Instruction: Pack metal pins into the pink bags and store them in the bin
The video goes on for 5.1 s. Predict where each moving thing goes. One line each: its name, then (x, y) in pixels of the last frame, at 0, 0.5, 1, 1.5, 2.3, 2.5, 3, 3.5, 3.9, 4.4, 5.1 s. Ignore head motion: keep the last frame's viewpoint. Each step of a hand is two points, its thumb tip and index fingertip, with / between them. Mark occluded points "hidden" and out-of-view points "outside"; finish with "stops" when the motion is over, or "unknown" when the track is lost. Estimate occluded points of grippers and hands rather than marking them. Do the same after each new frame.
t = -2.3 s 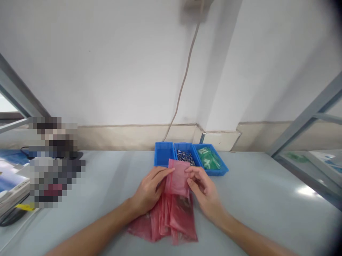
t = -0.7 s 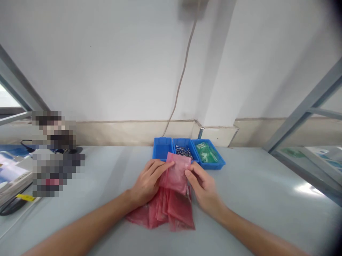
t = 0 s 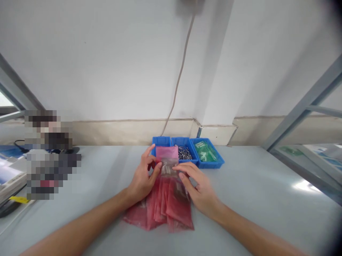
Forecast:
pink bag of metal pins: (168, 161) (168, 156) (160, 149) (160, 146) (162, 149) stops
pink bag of metal pins: (179, 203) (179, 203) (179, 203) (179, 203) (179, 203) (179, 203) (179, 203) (179, 203) (179, 203) (181, 206) (178, 189)
left hand: (159, 164)/(154, 147) (165, 167)/(166, 164) (154, 155)/(156, 150) (160, 159)/(158, 148) (161, 162)/(163, 155) (160, 162)/(164, 158) (162, 161)/(162, 159) (166, 177)/(171, 173) (170, 184)/(171, 187) (168, 181)/(169, 187) (165, 178)/(175, 169)
right hand: (182, 174)/(173, 171) (182, 171)/(175, 164) (183, 171)/(176, 161) (184, 171)/(177, 167) (183, 172)/(177, 172) (182, 172)/(177, 173) (176, 180)/(172, 182) (176, 178)/(175, 181) (177, 180)/(176, 182) (178, 179)/(178, 184) (183, 166)/(184, 171)

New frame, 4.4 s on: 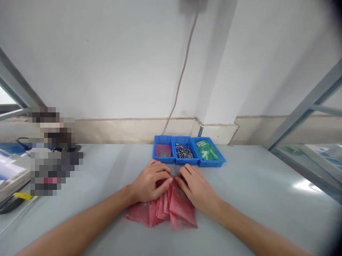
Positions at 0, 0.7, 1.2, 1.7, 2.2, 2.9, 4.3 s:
pink bag of metal pins: (182, 203) (180, 187) (173, 168) (177, 167) (176, 160) (167, 172) (171, 167)
left hand: (169, 179)/(171, 185) (167, 176)/(177, 167) (164, 167)/(167, 168) (168, 175)/(171, 170) (163, 174)/(173, 161) (160, 169)/(165, 167) (164, 169)/(165, 165)
right hand: (179, 177)/(179, 182) (185, 164)/(185, 169) (186, 166)/(181, 173) (187, 164)/(188, 167) (188, 165)/(184, 163) (186, 174)/(176, 172) (185, 177)/(174, 169)

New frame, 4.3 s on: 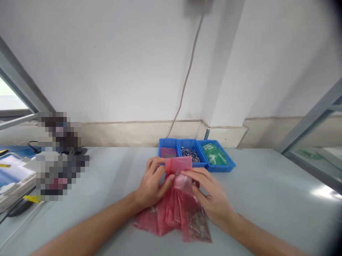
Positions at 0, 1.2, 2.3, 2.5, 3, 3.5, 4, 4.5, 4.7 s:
pink bag of metal pins: (179, 174) (186, 166) (183, 175) (185, 174) (186, 174) (185, 176) (185, 172) (186, 173) (185, 175)
left hand: (170, 174)/(172, 170) (165, 175)/(178, 169) (167, 175)/(178, 166) (168, 175)/(178, 167) (169, 175)/(179, 167) (171, 175)/(176, 169) (176, 177)/(175, 176) (177, 179)/(176, 178) (177, 180)/(176, 177)
right hand: (193, 183)/(182, 174) (196, 172)/(191, 178) (194, 175)/(188, 170) (195, 173)/(189, 172) (196, 172)/(190, 172) (196, 173)/(190, 174) (188, 177)/(185, 177) (189, 176)/(186, 178) (190, 177)/(187, 180)

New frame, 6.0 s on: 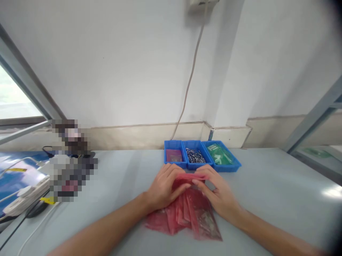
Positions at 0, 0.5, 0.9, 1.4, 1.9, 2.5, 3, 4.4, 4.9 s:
pink bag of metal pins: (191, 177) (194, 183) (193, 175) (194, 171) (196, 172) (196, 167) (191, 168) (191, 168) (191, 172)
right hand: (197, 180)/(194, 181) (196, 181)/(193, 180) (196, 180)/(190, 178) (197, 178)/(192, 173) (197, 178)/(193, 175) (201, 169)/(199, 170) (200, 169)/(201, 159) (201, 172)/(195, 168) (201, 173)/(194, 172)

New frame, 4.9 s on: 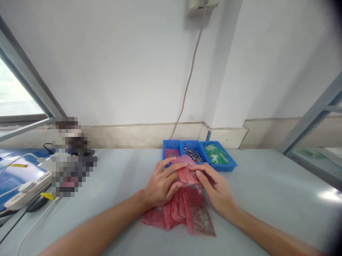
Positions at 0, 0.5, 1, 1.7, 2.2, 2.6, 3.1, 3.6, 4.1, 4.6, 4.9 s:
pink bag of metal pins: (188, 171) (191, 169) (195, 187) (191, 167) (191, 172) (181, 167) (168, 145) (172, 151) (173, 155) stops
left hand: (181, 185)/(185, 176) (187, 198)/(191, 178) (190, 206)/(194, 182) (174, 177)/(187, 168) (177, 176)/(189, 172) (173, 165)/(175, 165) (169, 144)/(167, 141) (173, 151)/(172, 144) (173, 158)/(172, 148) (174, 158)/(175, 151) (181, 156)/(181, 147)
right hand: (198, 172)/(191, 171) (199, 170)/(196, 170) (197, 168)/(199, 171) (199, 167)/(200, 177) (197, 169)/(198, 166) (198, 169)/(193, 169) (195, 171)/(192, 170) (195, 173)/(191, 171) (194, 174)/(190, 170) (193, 176)/(188, 173) (188, 186)/(182, 184)

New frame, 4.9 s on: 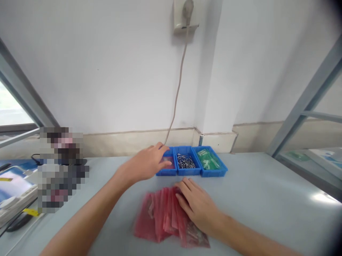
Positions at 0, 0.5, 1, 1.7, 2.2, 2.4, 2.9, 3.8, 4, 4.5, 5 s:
pink bag of metal pins: (193, 228) (193, 228) (193, 228) (183, 205) (184, 210) (182, 197) (174, 175) (179, 182) (179, 172) (180, 177) (183, 172)
left hand: (172, 163)/(172, 154) (181, 198)/(183, 183) (178, 195)/(183, 179) (176, 196)/(191, 191) (177, 198)/(185, 196) (172, 189)/(179, 189) (171, 177)/(168, 183) (169, 184)/(175, 186) (167, 181)/(175, 178) (171, 186)/(178, 180) (169, 186)/(176, 176)
right hand: (180, 193)/(174, 191) (181, 195)/(176, 192) (183, 193)/(178, 190) (188, 176)/(186, 181) (182, 180)/(180, 179) (184, 179)/(180, 178) (184, 179)/(183, 179) (189, 174)/(185, 177) (188, 174)/(187, 183) (189, 175)/(189, 182) (189, 174)/(185, 174)

